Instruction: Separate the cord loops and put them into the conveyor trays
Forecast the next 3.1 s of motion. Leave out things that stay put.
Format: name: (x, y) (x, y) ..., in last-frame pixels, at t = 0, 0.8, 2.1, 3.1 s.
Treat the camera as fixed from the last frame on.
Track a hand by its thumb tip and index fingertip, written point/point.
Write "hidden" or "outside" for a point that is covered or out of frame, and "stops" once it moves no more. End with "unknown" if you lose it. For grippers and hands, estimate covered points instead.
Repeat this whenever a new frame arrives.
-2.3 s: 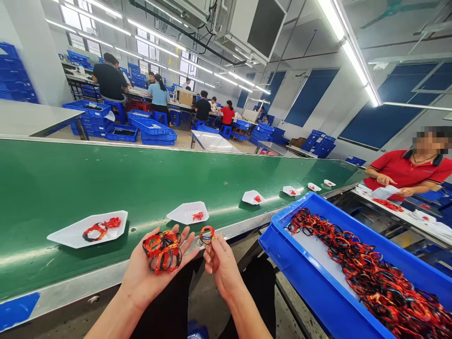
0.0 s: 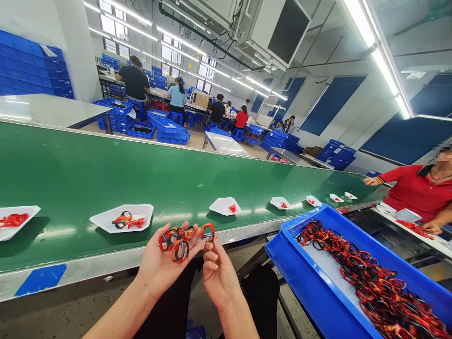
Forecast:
bunch of red-black cord loops: (174, 243) (170, 235) (175, 237) (185, 248)
red-black cord loop: (208, 233) (204, 206) stops
red-black cord loop: hidden (174, 251) (227, 221) (242, 205)
left hand: (175, 226)/(186, 223) (169, 225)/(179, 222) (174, 228)/(183, 224) (185, 233)/(194, 227)
right hand: (214, 238)/(212, 239) (177, 261)/(176, 262) (232, 225)/(229, 228) (206, 248)/(203, 249)

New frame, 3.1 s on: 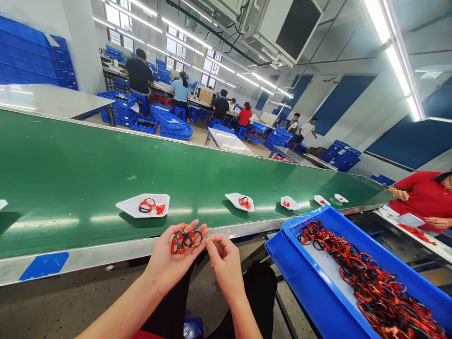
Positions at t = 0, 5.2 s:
left hand: (186, 227)/(195, 221) (355, 259)/(340, 262)

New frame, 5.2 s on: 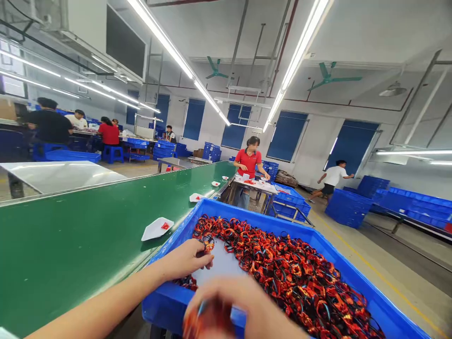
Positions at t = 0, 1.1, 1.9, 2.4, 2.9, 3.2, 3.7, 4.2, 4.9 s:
red-black cord loop: (207, 244) (215, 244) (208, 239) (56, 325) (56, 325) (56, 325) (56, 325) (56, 325) hidden
handful of red-black cord loops: hidden hidden hidden hidden (200, 286) (206, 250) (202, 253) (198, 253) (195, 243)
left hand: (215, 259)/(211, 268) (206, 234)/(205, 239) (196, 224)/(193, 231) (107, 268)/(90, 274) (195, 245)/(193, 248) (198, 225)/(204, 239) (193, 232)/(205, 233) (191, 234)/(203, 230) (188, 230)/(190, 237)

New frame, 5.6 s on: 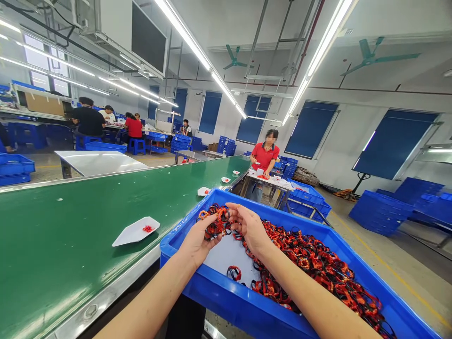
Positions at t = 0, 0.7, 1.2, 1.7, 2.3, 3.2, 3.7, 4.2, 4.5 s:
handful of red-black cord loops: (215, 222) (205, 219) (94, 225) (195, 225) (203, 224) (203, 225) (169, 196) (153, 203) (199, 219)
red-black cord loop: (223, 216) (214, 217) (85, 268) (85, 268) (85, 268) hidden hidden hidden hidden
red-black cord loop: hidden hidden hidden hidden (221, 216) (218, 220) (188, 196) (157, 224) (157, 224)
left hand: (217, 215)/(218, 217) (207, 208)/(211, 210) (113, 233)/(106, 233) (201, 214)/(204, 212) (213, 217)/(212, 216) (215, 221)/(215, 219) (185, 201)/(182, 201) (166, 199)/(167, 201) (203, 210)/(206, 208)
right hand: (237, 206)/(227, 205) (237, 208)/(230, 206) (213, 234)/(207, 237) (209, 234)/(208, 218) (219, 224)/(224, 202) (220, 228)/(222, 203) (222, 224)/(224, 205) (215, 236)/(209, 218) (212, 233)/(210, 215)

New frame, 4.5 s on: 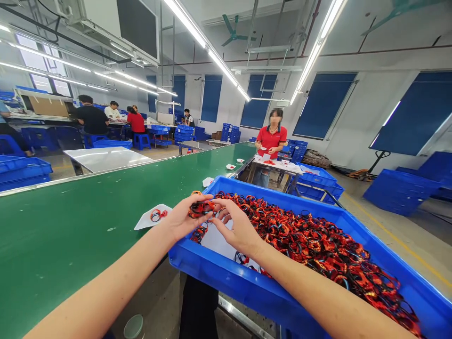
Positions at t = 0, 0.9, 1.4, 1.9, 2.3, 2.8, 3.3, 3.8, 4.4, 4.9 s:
handful of red-black cord loops: (201, 207) (206, 212) (205, 212) (201, 211) (198, 207) (165, 186) (160, 196) (212, 212) (212, 207) (208, 209)
red-black cord loop: hidden (219, 208) (217, 207) (206, 210) (203, 211) (178, 190) (168, 208) stops
left hand: (205, 198)/(208, 195) (219, 207)/(218, 207) (220, 207)/(216, 208) (218, 208)/(215, 207) (217, 209)/(215, 208) (182, 192)/(181, 190) (172, 187)/(174, 189) (214, 193)/(221, 204) (217, 199)/(221, 202) (211, 199)/(216, 202)
right hand: (216, 220)/(212, 202) (227, 203)/(227, 204) (233, 197)/(227, 207) (222, 216)/(221, 215) (218, 220)/(223, 197) (225, 210)/(226, 193) (217, 227)/(208, 222) (219, 212)/(217, 212) (223, 207)/(222, 206) (234, 199)/(232, 201)

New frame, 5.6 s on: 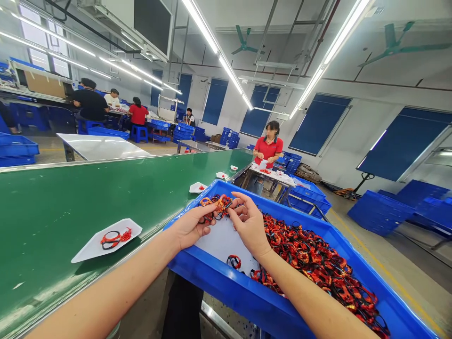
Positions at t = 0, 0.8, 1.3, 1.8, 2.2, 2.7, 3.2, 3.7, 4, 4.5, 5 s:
handful of red-black cord loops: (209, 210) (209, 206) (206, 205) (204, 206) (205, 207) (158, 194) (195, 203) (205, 202) (205, 202) (205, 202) (209, 206)
red-black cord loop: (224, 204) (224, 205) (221, 206) (222, 207) (222, 208) (169, 202) (161, 213) stops
red-black cord loop: hidden hidden hidden hidden hidden hidden hidden (220, 217) (224, 217) (226, 216) (230, 221)
left hand: (218, 206)/(220, 209) (222, 211)/(219, 211) (222, 211)/(219, 210) (223, 211)/(219, 212) (223, 213)/(221, 216) (168, 199)/(164, 202) (193, 184)/(210, 200) (215, 203)/(221, 206) (223, 216)/(224, 206) (223, 215)/(223, 211) (217, 212)/(225, 217)
right hand: (230, 209)/(232, 194) (225, 213)/(231, 192) (225, 214)/(230, 192) (223, 214)/(223, 199) (223, 215)/(222, 200) (215, 226)/(211, 218) (210, 228)/(206, 216) (224, 210)/(218, 213) (229, 210)/(221, 206) (225, 213)/(220, 211) (223, 220)/(221, 221)

